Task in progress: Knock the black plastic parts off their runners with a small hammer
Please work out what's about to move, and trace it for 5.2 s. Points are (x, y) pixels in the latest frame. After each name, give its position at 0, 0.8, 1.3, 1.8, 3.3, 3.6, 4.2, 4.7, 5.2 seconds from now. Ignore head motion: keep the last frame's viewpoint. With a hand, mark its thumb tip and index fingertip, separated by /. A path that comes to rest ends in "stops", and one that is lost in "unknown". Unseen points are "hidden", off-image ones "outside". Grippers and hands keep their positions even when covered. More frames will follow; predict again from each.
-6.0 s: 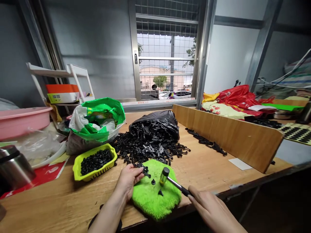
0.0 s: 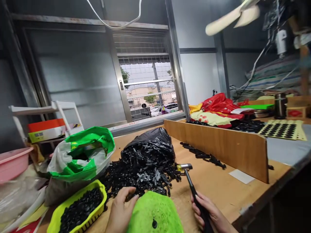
handful of black plastic parts: hidden hidden hidden (153, 211) (148, 223) (149, 226) stops
left hand: (138, 197)/(138, 194) (97, 204)/(94, 198) (88, 190)/(85, 194) (158, 208)/(155, 214) outside/(142, 227) outside (136, 218)/(137, 223) (131, 222)/(131, 232) (145, 200)/(146, 204)

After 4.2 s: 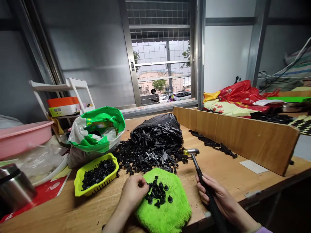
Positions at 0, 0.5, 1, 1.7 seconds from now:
left hand: (146, 186)/(147, 189) (142, 188)/(142, 194) (154, 174)/(155, 177) (145, 192)/(147, 192)

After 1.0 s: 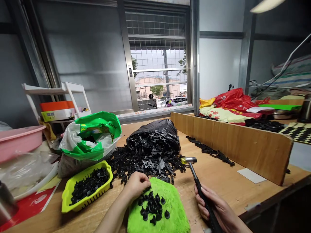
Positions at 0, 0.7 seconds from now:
left hand: (150, 184)/(151, 188) (140, 206)/(142, 205)

